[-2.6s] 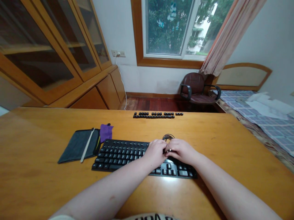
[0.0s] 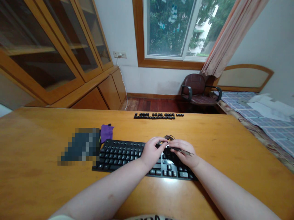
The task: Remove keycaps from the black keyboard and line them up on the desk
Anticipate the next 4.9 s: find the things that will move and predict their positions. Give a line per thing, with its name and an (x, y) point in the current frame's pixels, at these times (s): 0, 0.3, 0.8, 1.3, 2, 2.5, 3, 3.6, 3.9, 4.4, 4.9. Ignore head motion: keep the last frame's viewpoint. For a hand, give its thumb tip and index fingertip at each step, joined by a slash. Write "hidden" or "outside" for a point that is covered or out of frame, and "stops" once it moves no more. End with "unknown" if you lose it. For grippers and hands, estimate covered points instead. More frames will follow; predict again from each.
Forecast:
thin metal pry tool: (181, 150) (179, 150) (175, 152) (188, 115) (179, 120) (178, 117) (176, 116) (176, 116) (176, 117) stops
black keycap: (165, 144) (166, 141) (168, 143) (186, 118) hidden hidden hidden hidden hidden hidden hidden
right hand: (173, 150)/(169, 147) (173, 151)/(169, 148) (171, 149)/(168, 144) (186, 120)/(186, 118) (179, 121)/(179, 120) (178, 119)/(177, 118) (175, 119)/(174, 116) (175, 119)/(174, 116) (175, 119)/(175, 117) stops

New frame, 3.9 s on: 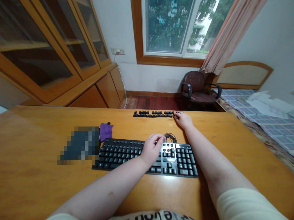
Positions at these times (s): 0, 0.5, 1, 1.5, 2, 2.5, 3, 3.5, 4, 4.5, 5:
thin metal pry tool: (176, 115) (177, 115) (178, 116) (179, 115) (179, 115) (180, 116) (183, 116) (182, 115) (180, 114) (184, 114) (183, 115)
right hand: (175, 117)/(174, 114) (176, 117)/(175, 115) (177, 117)/(176, 115) (178, 117)/(178, 114) (180, 117)/(178, 113) (180, 118)/(179, 116) (182, 117)/(181, 115) (181, 116)/(180, 114) (178, 116)/(178, 115) (183, 116)/(182, 115) (182, 116)/(181, 115)

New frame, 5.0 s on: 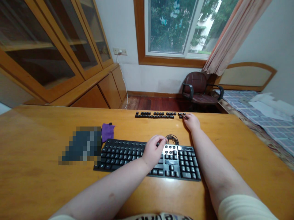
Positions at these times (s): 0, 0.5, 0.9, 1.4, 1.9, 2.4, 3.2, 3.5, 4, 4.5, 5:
thin metal pry tool: (185, 116) (187, 114) (193, 132) (179, 140) (178, 146) (177, 147) (185, 142) (189, 138) (188, 137) (189, 140) (188, 142)
left hand: (164, 140)/(167, 142) (165, 141)/(167, 142) (174, 155)/(176, 146) (175, 157)/(175, 146) (178, 156)/(176, 149) (178, 154)/(177, 149) (178, 155)/(177, 149) (179, 155)/(178, 144) (178, 150)/(178, 144) (177, 148)/(179, 142) (175, 147)/(178, 143)
right hand: (184, 117)/(183, 117) (187, 115)/(185, 115) (185, 134)/(183, 137) (174, 146)/(175, 147) (177, 153)/(176, 152) (178, 150)/(177, 150) (182, 146)/(180, 147) (186, 141)/(184, 142) (184, 142)/(182, 142) (183, 144)/(179, 144) (184, 144)/(180, 144)

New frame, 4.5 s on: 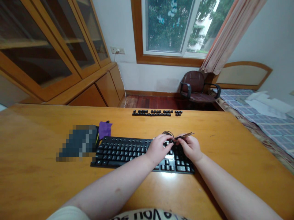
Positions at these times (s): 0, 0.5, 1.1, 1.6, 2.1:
thin metal pry tool: (184, 136) (183, 138) (182, 139) (183, 144) (176, 145)
left hand: (172, 144)/(174, 139) (171, 143)/(174, 139) (172, 144)/(173, 140) (169, 138)/(171, 137) (171, 138)/(168, 138)
right hand: (178, 140)/(175, 140) (179, 140)/(175, 140) (178, 142)/(175, 143) (177, 146)/(173, 144) (173, 145)/(169, 139)

